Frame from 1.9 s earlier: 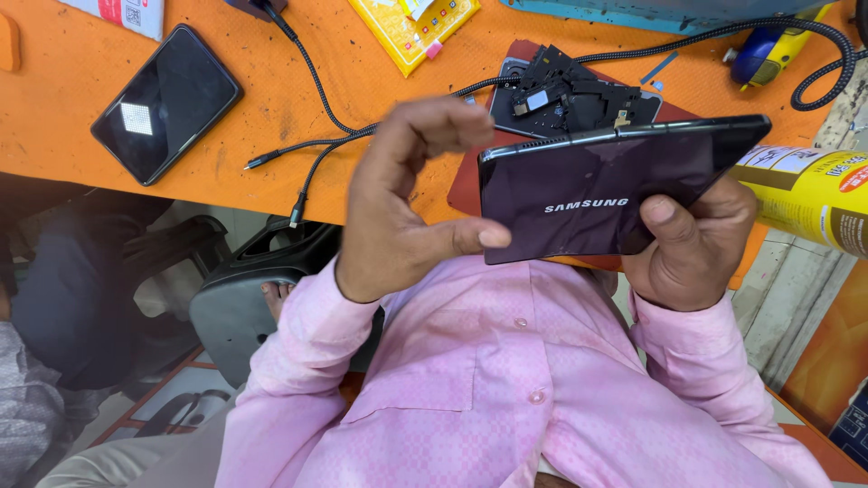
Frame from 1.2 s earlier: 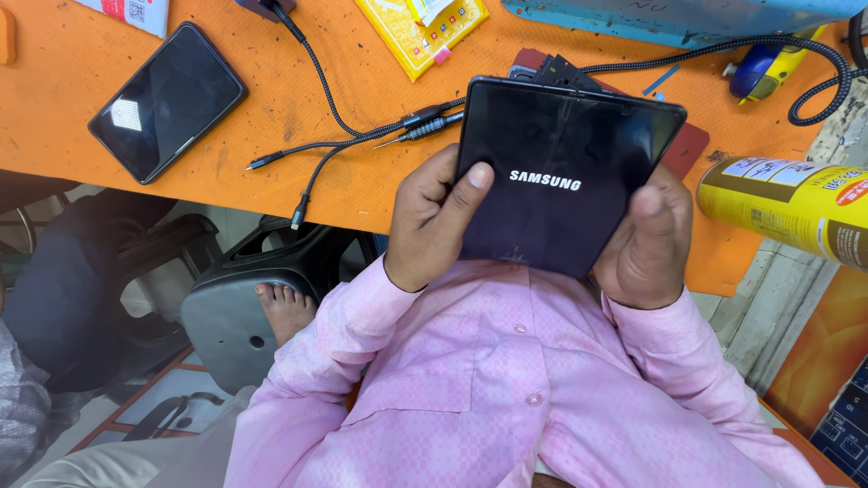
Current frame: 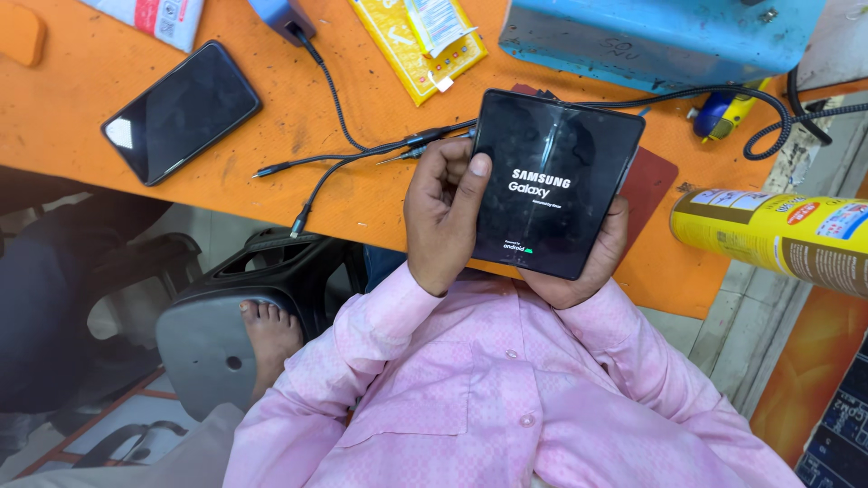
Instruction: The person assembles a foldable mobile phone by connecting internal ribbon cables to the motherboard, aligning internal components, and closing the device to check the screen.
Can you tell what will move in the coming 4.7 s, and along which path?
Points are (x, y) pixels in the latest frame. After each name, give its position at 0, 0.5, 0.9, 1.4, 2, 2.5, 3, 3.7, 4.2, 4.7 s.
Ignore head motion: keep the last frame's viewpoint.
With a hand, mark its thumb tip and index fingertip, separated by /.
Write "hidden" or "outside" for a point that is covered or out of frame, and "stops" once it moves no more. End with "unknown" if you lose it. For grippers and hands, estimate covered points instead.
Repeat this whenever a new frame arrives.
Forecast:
Samsung foldable phone: (549, 183) (550, 186) (548, 193) (537, 195) (534, 188) (528, 185) (539, 186) (557, 186) (565, 185) (570, 186)
left hand: (483, 162)/(483, 153) (441, 182)/(456, 158) (432, 208)/(453, 177) (422, 185)/(450, 165) (418, 174)/(450, 159) (418, 179)/(451, 156) (441, 193)/(449, 139) (455, 203)/(465, 168) (464, 181)/(477, 172) (466, 185)/(481, 174)
right hand: (622, 194)/(555, 156) (618, 195)/(561, 161) (612, 200)/(559, 166) (600, 208)/(549, 151) (592, 188)/(550, 156) (595, 179)/(542, 158) (601, 185)/(554, 153) (618, 191)/(570, 151) (634, 194)/(577, 167) (636, 196)/(580, 162)

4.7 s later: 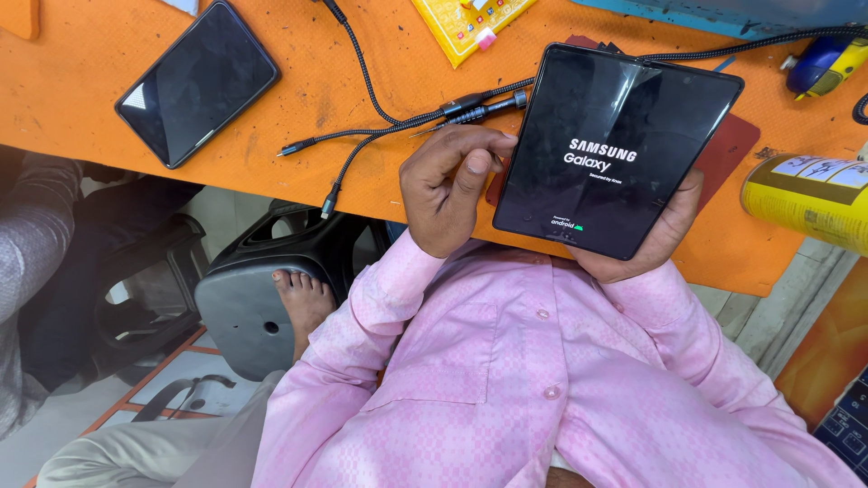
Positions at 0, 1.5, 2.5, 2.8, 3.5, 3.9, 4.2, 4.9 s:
Samsung foldable phone: (610, 149) (603, 155) (597, 163) (594, 164) (599, 161) (601, 162) (619, 164) (626, 161)
left hand: (486, 153)/(504, 139) (492, 149)/(499, 143) (622, 236)/(626, 98) (621, 216)/(618, 75) (555, 204)/(522, 81) (528, 180)/(495, 118) (544, 174)/(545, 141) (554, 177)/(555, 156)
right hand: (693, 160)/(624, 119) (692, 165)/(625, 119) (677, 170)/(620, 112) (672, 166)/(616, 118) (681, 165)/(624, 115) (686, 165)/(624, 120) (700, 169)/(640, 122) (707, 151)/(639, 112)

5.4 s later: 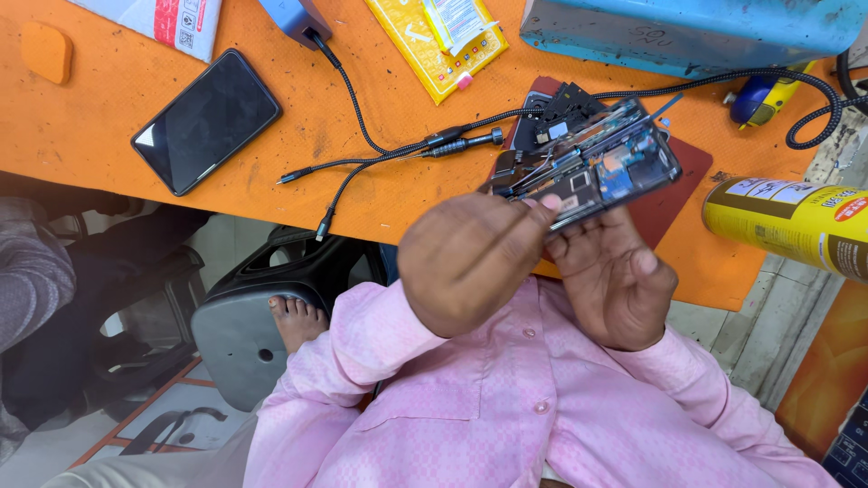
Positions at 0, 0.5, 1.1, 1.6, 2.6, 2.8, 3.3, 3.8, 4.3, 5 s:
Samsung foldable phone: (586, 169) (557, 178) (558, 192) (553, 212) (546, 210) (546, 212) (547, 192) (544, 178) (545, 174) (554, 166)
left hand: (532, 234)/(550, 203) (554, 269)/(585, 244) (490, 245)/(444, 181) (471, 210)/(503, 195) (485, 217)/(511, 180) (485, 217)/(511, 183) (475, 207)/(500, 162) (471, 194)/(490, 143) (437, 189)/(494, 140) (493, 281)/(449, 201)
right hand: (650, 253)/(576, 186) (614, 228)/(592, 186) (606, 231)/(579, 164) (596, 247)/(570, 168) (584, 249)/(557, 171) (588, 249)/(557, 171) (592, 237)/(560, 195) (584, 219)/(558, 184) (594, 214)/(560, 171) (591, 219)/(563, 176)

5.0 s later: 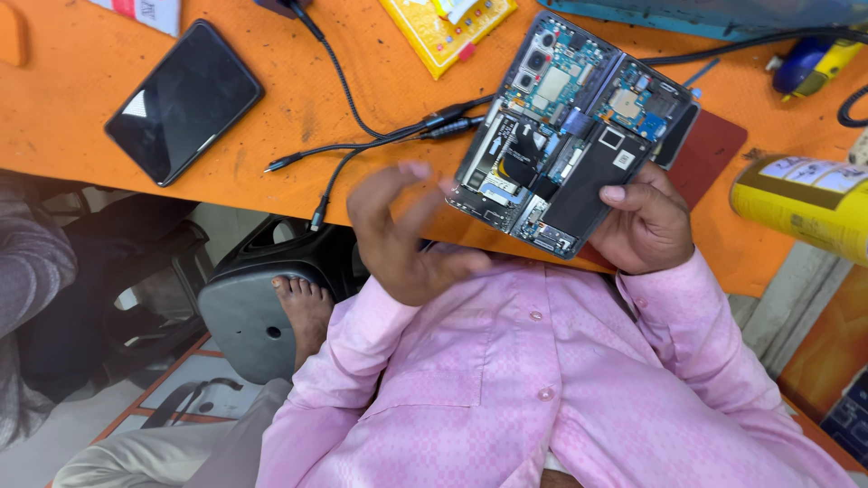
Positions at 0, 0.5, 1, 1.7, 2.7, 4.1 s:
Samsung foldable phone: (570, 136) (570, 131) (569, 130) (576, 145) (614, 139) (647, 151)
left hand: (500, 265)/(451, 177) (542, 296)/(537, 216) (540, 305)/(531, 224) (469, 185)/(476, 146) (543, 212)/(549, 172) (521, 228)/(483, 161)
right hand: (610, 195)/(579, 147) (612, 190)/(581, 144) (612, 187)/(581, 143) (617, 202)/(583, 154) (586, 234)/(594, 110) (782, 168)/(584, 109)

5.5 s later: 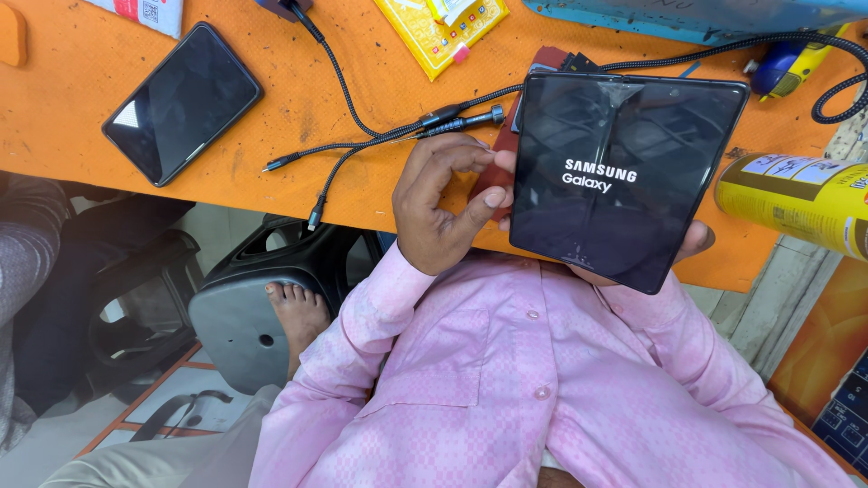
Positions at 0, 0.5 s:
Samsung foldable phone: (617, 178) (662, 182)
right hand: (718, 235)/(557, 123) (759, 240)/(613, 120)

